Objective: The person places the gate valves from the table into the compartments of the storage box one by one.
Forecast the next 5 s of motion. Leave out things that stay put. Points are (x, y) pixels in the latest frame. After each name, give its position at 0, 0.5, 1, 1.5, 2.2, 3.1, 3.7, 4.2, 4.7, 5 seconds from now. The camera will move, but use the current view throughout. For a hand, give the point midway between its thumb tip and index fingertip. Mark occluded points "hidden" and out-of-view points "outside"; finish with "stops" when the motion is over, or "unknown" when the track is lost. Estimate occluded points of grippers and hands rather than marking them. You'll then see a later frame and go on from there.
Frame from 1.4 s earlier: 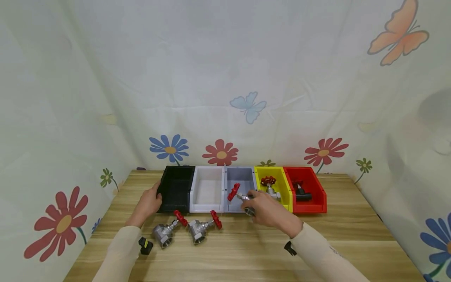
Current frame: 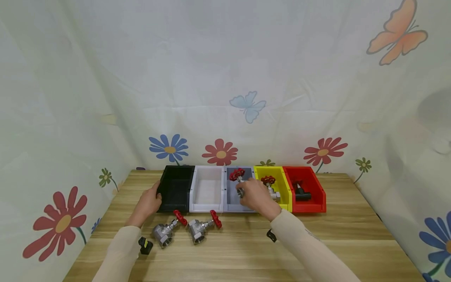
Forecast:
right hand: (234, 193) (230, 189) (229, 190) (229, 191) (230, 192) (230, 195) (227, 189) (229, 187) (235, 184) (243, 183)

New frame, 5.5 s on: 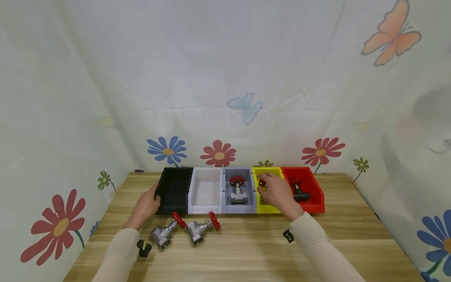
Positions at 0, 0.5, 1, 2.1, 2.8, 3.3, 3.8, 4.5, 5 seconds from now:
left hand: (156, 188) (155, 188) (155, 187) (155, 188) (156, 188) (156, 188) (154, 184) (163, 185) (176, 193)
right hand: (253, 181) (265, 181) (279, 180) (304, 181) (308, 186) stops

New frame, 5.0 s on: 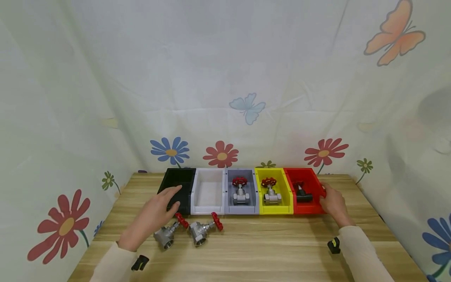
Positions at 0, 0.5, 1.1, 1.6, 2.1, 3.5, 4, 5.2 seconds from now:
silver gate valve with red handwheel: (205, 229) (205, 229) (205, 229) (205, 229) (207, 229) (208, 228) (208, 229) (203, 213)
left hand: (179, 194) (191, 208) (199, 223) (202, 232) (202, 236) (199, 241) (200, 242) (199, 226)

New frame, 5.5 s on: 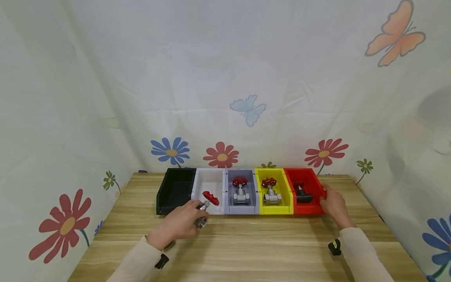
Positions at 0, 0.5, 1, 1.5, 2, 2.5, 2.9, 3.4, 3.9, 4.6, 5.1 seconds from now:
silver gate valve with red handwheel: (204, 208) (204, 199) (203, 195) (204, 187) (207, 182) (209, 180) (211, 183) (211, 185) (212, 186) (213, 188) (213, 189)
left hand: (200, 222) (201, 214) (202, 208) (205, 200) (209, 193) (212, 190) (213, 191) stops

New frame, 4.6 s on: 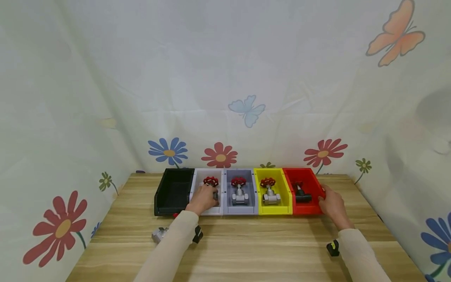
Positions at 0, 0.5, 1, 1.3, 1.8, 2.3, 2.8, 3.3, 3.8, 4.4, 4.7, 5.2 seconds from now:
left hand: (215, 196) (213, 194) (214, 192) (213, 190) (211, 189) (207, 191) (201, 195) (190, 205) (183, 217) (176, 231) (174, 234) (172, 238)

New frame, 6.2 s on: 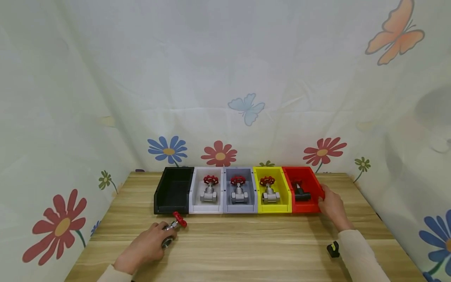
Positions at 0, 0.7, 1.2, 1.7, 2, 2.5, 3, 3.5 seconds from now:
silver gate valve with red handwheel: (171, 229) (170, 229) (169, 229) (167, 222) (167, 216) (167, 204) (167, 195) (171, 185)
left hand: (164, 241) (163, 243) (164, 243) (165, 237) (164, 231) (165, 218) (168, 207) (172, 196)

